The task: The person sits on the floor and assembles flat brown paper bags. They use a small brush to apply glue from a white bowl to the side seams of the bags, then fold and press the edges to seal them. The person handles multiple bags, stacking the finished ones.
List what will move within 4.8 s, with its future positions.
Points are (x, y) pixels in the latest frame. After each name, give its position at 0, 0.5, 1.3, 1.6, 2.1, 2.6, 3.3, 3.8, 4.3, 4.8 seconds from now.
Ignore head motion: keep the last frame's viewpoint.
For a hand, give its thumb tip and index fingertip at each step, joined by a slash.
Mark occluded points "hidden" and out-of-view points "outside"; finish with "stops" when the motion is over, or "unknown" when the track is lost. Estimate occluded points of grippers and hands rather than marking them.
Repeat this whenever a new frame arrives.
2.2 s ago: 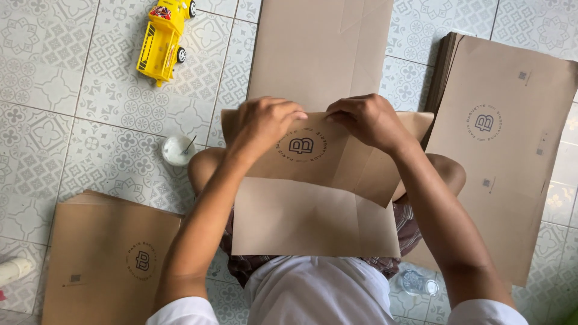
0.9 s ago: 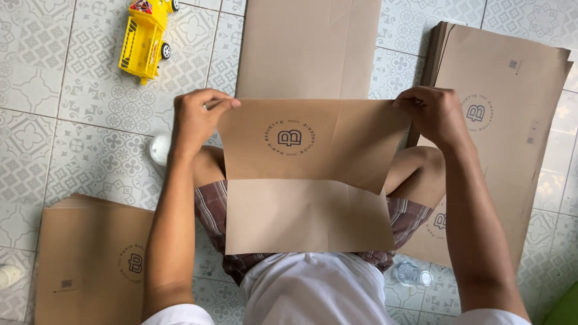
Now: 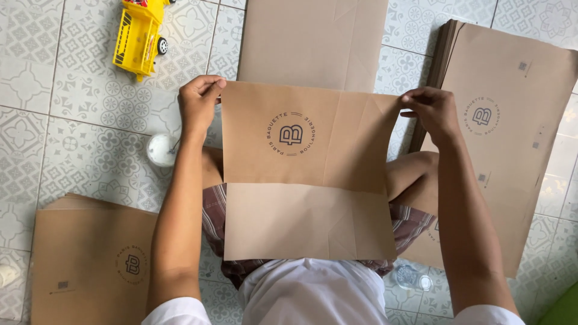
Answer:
brown paper bag sheet with logo: (307, 172) (309, 94) (305, 91) (303, 83) (306, 79) (304, 83) (307, 77) stops
left hand: (224, 81)/(223, 80) (221, 21)/outside (240, 120)/(236, 124) (224, 109)/(228, 117) (242, 121)/(241, 127) (245, 114)/(243, 121) (251, 119)/(248, 125) (258, 126)/(255, 134) (250, 120)/(248, 127) (255, 122)/(252, 124)
right hand: (402, 99)/(403, 98) (408, 43)/(418, 23) (365, 156)/(357, 139) (378, 121)/(380, 124) (381, 111)/(378, 116) (374, 116)/(375, 113) (379, 100)/(378, 104) (262, 124)/(268, 127) (254, 128)/(259, 130) (253, 124)/(263, 133)

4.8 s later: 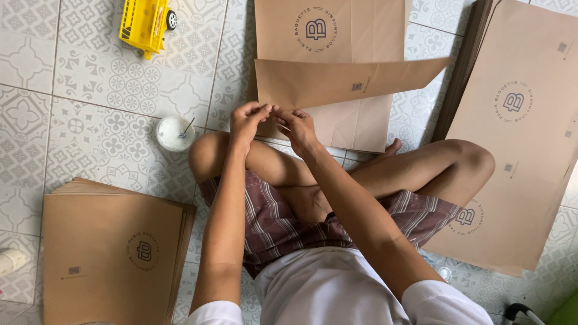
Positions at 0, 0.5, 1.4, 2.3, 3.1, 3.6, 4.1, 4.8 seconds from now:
white glue bowl: (174, 134) (174, 134) (174, 134) (174, 134) (174, 134) (174, 134) (171, 122) (280, 193)
small glue brush: (187, 127) (187, 127) (187, 127) (187, 127) (187, 127) (187, 127) (182, 122) (296, 186)
left hand: (272, 103)/(269, 105) (264, 104)/(253, 96) (260, 102)/(250, 91) (252, 89)/(256, 96) (255, 104)/(255, 96) (158, 156)/(153, 152) (158, 136)/(150, 125) (263, 221)/(249, 184)
right hand: (272, 105)/(281, 114) (280, 106)/(284, 115) (391, 87)/(390, 94) (404, 83)/(400, 89) (381, 105)/(384, 100) (212, 118)/(221, 116) (186, 113)/(189, 113) (323, 190)/(321, 189)

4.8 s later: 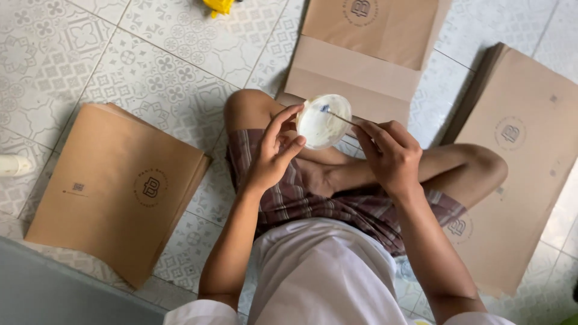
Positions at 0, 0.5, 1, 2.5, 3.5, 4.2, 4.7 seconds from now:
brown paper bag sheet with logo: (361, 50) (361, 50) (361, 50) (361, 50) (355, 45) (326, 100) (282, 118)
white glue bowl: (323, 121) (364, 144) (359, 131) (218, 34) hidden hidden hidden
small glue brush: (340, 117) (369, 147) (361, 141) (352, 92) (403, 72) (391, 190) (332, 148)
left hand: (306, 138)/(300, 106) (342, 162)/(337, 124) (340, 150)/(334, 112) (208, 49)/(194, 38) (259, 23)/(256, 41) (275, 87)/(255, 60) (225, 150)/(215, 144)
right hand: (361, 127)/(362, 122) (386, 163)/(387, 162) (378, 154)/(381, 149) (360, 102)/(356, 108) (413, 79)/(409, 85) (400, 187)/(398, 186) (348, 153)/(347, 152)

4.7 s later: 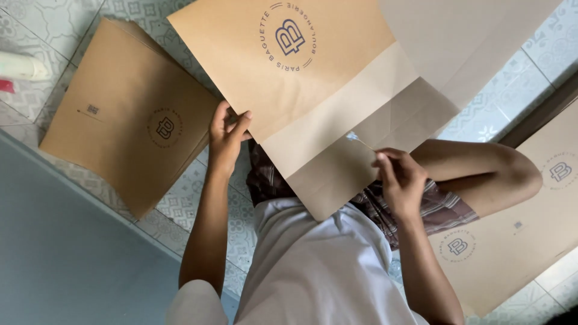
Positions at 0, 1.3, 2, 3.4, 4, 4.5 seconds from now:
brown paper bag sheet with logo: (318, 90) (317, 93) (263, 116) (258, 115) (267, 107) (276, 103)
small glue brush: (363, 144) (290, 130) (360, 110) (360, 96) (344, 101) (335, 106)
left hand: (248, 115)/(238, 103) (254, 113)/(252, 114) (183, 129)/(174, 111) (193, 116)/(171, 90) (203, 113)/(184, 91) (214, 109)/(191, 86)
right hand: (379, 154)/(378, 153) (306, 149)/(307, 146) (374, 125)/(374, 126) (370, 112)/(372, 113) (353, 119)/(354, 117) (345, 124)/(348, 124)

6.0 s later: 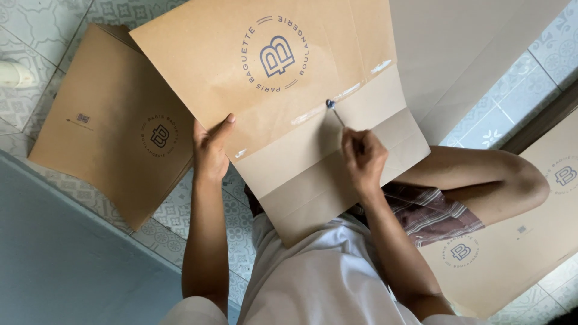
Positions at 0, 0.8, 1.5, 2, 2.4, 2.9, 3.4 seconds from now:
brown paper bag sheet with logo: (294, 108) (263, 112) (267, 109) (265, 110) (267, 110) (267, 109) (273, 108)
small glue brush: (337, 115) (355, 95) (347, 101) (341, 108) (336, 109) (316, 122) (326, 112)
left hand: (233, 116)/(212, 95) (195, 117)/(169, 90) (198, 117)/(171, 91) (197, 118)/(170, 90) (198, 120)/(172, 95) (199, 126)/(177, 107) (208, 123)/(182, 99)
right hand: (345, 139)/(346, 139) (367, 108)/(367, 108) (363, 118)/(360, 120) (356, 119)/(356, 126) (349, 125)/(350, 128) (329, 137)/(329, 137) (345, 133)/(337, 129)

